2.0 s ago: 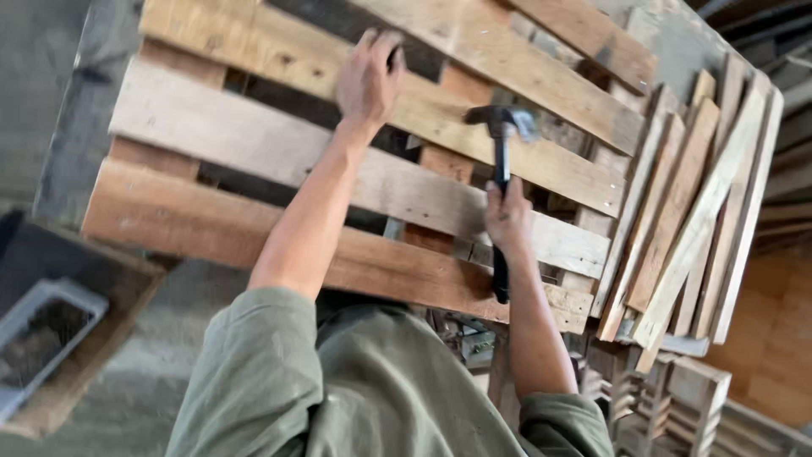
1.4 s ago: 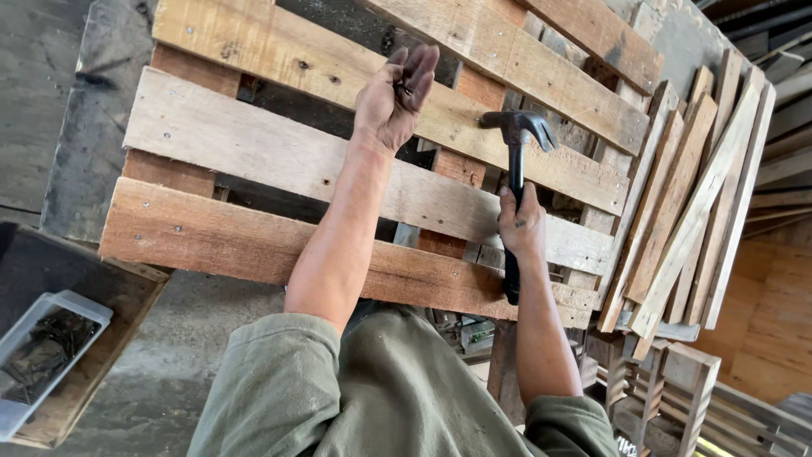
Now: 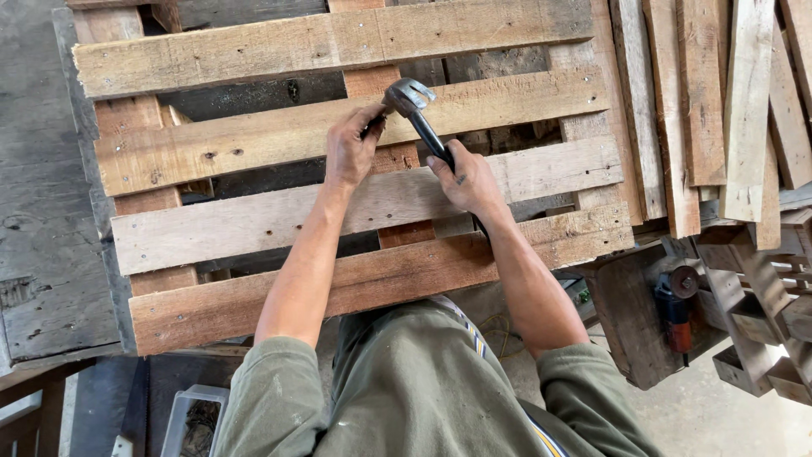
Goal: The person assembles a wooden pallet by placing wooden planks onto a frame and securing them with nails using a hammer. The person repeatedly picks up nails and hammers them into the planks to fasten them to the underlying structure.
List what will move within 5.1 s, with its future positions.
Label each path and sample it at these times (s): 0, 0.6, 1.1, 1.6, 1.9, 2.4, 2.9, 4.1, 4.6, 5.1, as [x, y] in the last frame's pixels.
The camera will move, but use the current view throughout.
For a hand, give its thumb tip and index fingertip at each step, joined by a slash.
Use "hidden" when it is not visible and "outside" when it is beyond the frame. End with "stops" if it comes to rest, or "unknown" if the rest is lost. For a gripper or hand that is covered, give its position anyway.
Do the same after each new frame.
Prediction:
claw hammer with black handle: [435, 143] [433, 156] [431, 157] [431, 153] [650, 185] [561, 132] [561, 120] [645, 220] [518, 85] [444, 164]
small bunch of nails: [372, 126] [371, 128] [303, 98] [283, 86] [284, 90] [292, 96] [281, 92] [283, 92] [277, 87] [274, 92]
left hand: [382, 122]/[386, 108] [382, 123]/[369, 98] [306, 105]/[308, 92] [282, 94]/[284, 91] [283, 95]/[285, 95] [283, 94]/[291, 98] [286, 99]/[288, 103] [280, 91]/[281, 92] [275, 91]/[276, 94] [277, 95]/[275, 93]
right hand: [430, 158]/[444, 165] [435, 173]/[446, 181] [438, 168]/[447, 173] [450, 172]/[455, 169] [618, 202]/[586, 165] [535, 226]/[527, 166] [554, 168]/[540, 168] [624, 241]/[600, 187] [505, 161]/[485, 137] [444, 191]/[451, 195]

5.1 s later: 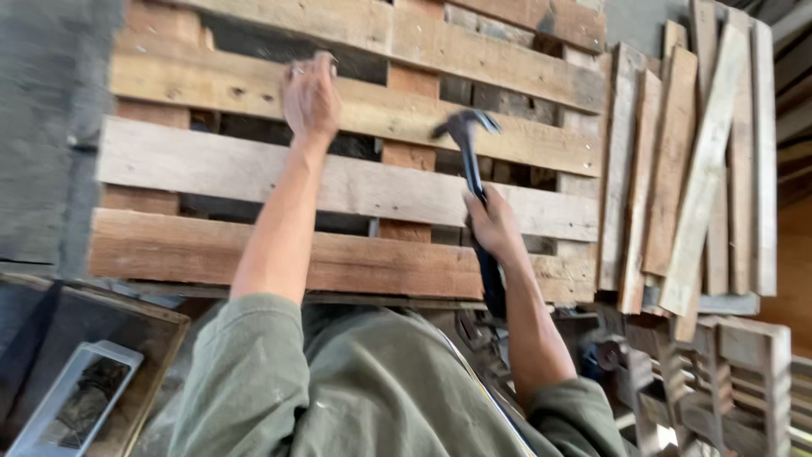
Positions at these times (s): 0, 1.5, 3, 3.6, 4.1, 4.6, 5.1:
claw hammer with black handle: [473, 178] [524, 196] [449, 221] [448, 216] [432, 221] [497, 208] [475, 232]
small bunch of nails: [332, 63] [386, 174] hidden hidden hidden hidden hidden
left hand: [335, 67]/[333, 64] [388, 176]/[391, 159] [332, 141]/[314, 107] [325, 141]/[309, 107] [140, 384]/[131, 381] [157, 414]/[148, 415] [148, 405]/[139, 406]
right hand: [467, 202]/[470, 207] [520, 240]/[511, 229] [477, 241]/[477, 245] [450, 242]/[458, 244] [427, 242]/[433, 245] [473, 226]/[488, 226] [465, 251]/[480, 250]

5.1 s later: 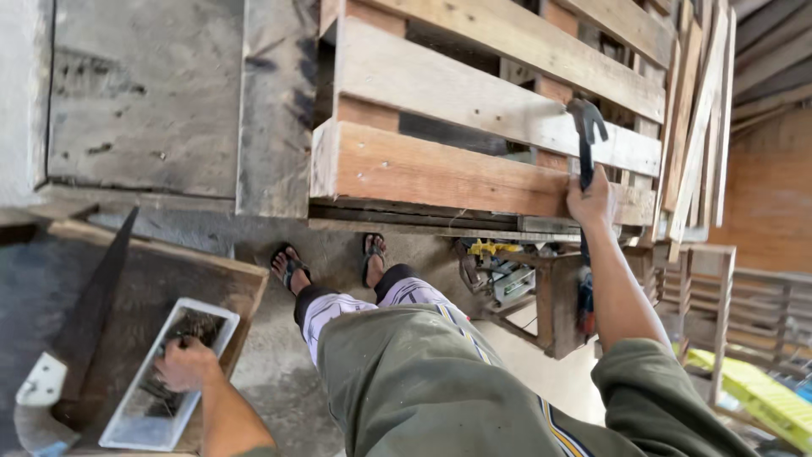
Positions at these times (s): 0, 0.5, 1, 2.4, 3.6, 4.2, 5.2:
claw hammer with black handle: [586, 163] [582, 173] [575, 172] [596, 168] [598, 166] [599, 165] [634, 181]
handful of dark nails: hidden hidden hidden [557, 165] [579, 128] [566, 122] [541, 137]
left hand: [188, 338]/[175, 340] [202, 308]/[186, 310] [206, 324]/[185, 332] [556, 144]/[564, 146] [588, 120]/[588, 114] [578, 131]/[577, 126] [551, 138]/[549, 139]
right hand: [574, 179]/[586, 179] [572, 190]/[583, 194] [565, 188]/[573, 195] [584, 178]/[585, 175] [586, 177]/[587, 182] [588, 176]/[587, 180] [634, 196]/[625, 199]

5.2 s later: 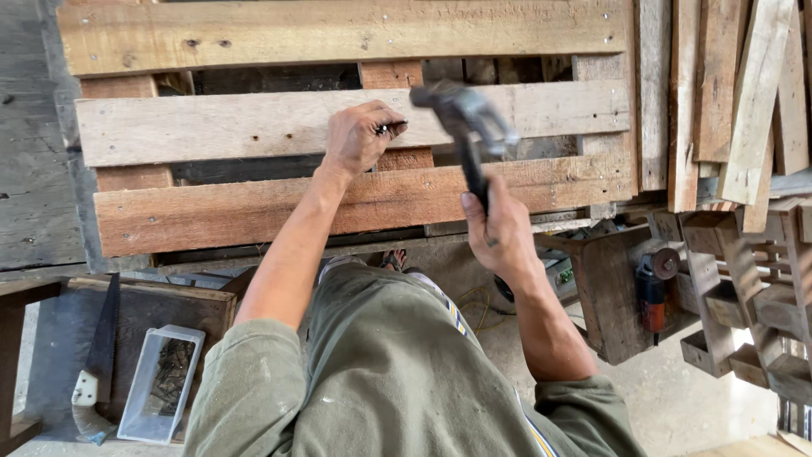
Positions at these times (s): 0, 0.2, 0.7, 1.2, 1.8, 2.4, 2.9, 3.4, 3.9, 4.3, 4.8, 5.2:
claw hammer with black handle: [472, 168] [471, 165] [470, 179] [464, 191] [607, 177] [496, 181] [494, 188] [494, 182] [495, 181] [505, 192] [478, 231] [462, 238]
handful of dark nails: [384, 128] [383, 122] [332, 93] hidden hidden [313, 112] [358, 169] [368, 190] [391, 180] [400, 180] [402, 183] [319, 163]
left hand: [400, 124]/[399, 125] [397, 126]/[399, 123] [323, 78]/[332, 47] [333, 84]/[337, 54] [326, 81]/[333, 60] [300, 89]/[310, 88] [347, 135]/[361, 128] [372, 178]/[377, 168] [402, 176]/[400, 172] [409, 181]/[408, 173] [405, 188]/[409, 177] [319, 157]/[316, 158]
right hand: [466, 193]/[474, 193] [470, 197]/[476, 196] [472, 196]/[473, 200] [461, 201]/[466, 204] [547, 219]/[537, 204] [486, 200]/[496, 206] [483, 199]/[493, 207] [483, 192]/[491, 200] [483, 193]/[488, 199] [494, 206]/[496, 209] [477, 263]/[481, 258] [466, 261]/[477, 259]

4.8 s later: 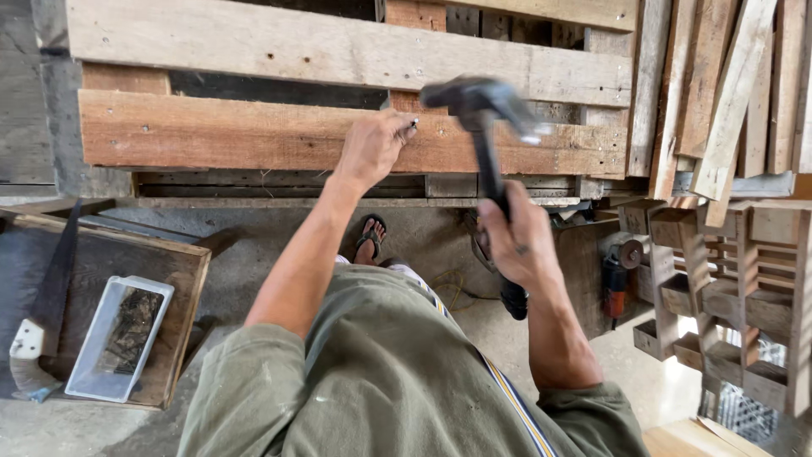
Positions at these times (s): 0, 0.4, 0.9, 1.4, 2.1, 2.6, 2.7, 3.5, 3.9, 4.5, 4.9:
claw hammer with black handle: [490, 171] [468, 184] [482, 177] [465, 185] [610, 174] [534, 192] [530, 188] [486, 196] [526, 212] [492, 190] [469, 185]
handful of dark nails: [407, 127] [322, 93] [320, 90] [319, 87] [322, 98] [395, 117] [430, 127] [429, 126] [358, 74] [352, 76] [331, 58]
left hand: [410, 133]/[415, 122] [323, 87]/[319, 88] [317, 81]/[311, 83] [323, 80]/[318, 79] [324, 87]/[320, 94] [396, 107]/[405, 104] [432, 129]/[436, 122] [434, 129]/[440, 128] [365, 62]/[358, 24] [347, 71]/[347, 36] [335, 69]/[331, 29]
right hand: [486, 204]/[488, 203] [471, 206]/[481, 208] [482, 206]/[487, 208] [474, 210]/[481, 210] [537, 216]/[529, 210] [519, 208]/[511, 215] [519, 209]/[510, 215] [481, 216]/[494, 217] [511, 230]/[510, 229] [494, 215]/[495, 213] [462, 197]/[473, 198]

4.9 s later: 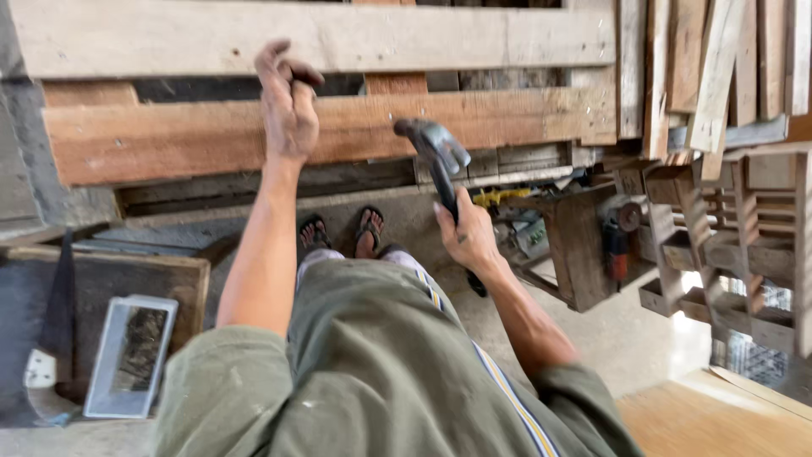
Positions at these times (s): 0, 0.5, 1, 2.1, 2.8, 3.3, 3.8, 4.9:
claw hammer with black handle: [445, 190] [461, 180] [452, 188] [468, 178] outside outside outside outside
handful of dark nails: [292, 76] [282, 76] [278, 75] outside outside outside hidden hidden
left hand: [297, 87]/[288, 47] [283, 71]/[263, 36] [276, 68]/[268, 45] outside outside outside outside outside
right hand: [439, 203]/[450, 202] [458, 202]/[469, 205] [449, 205]/[465, 202] [467, 197]/[466, 202] outside outside outside outside

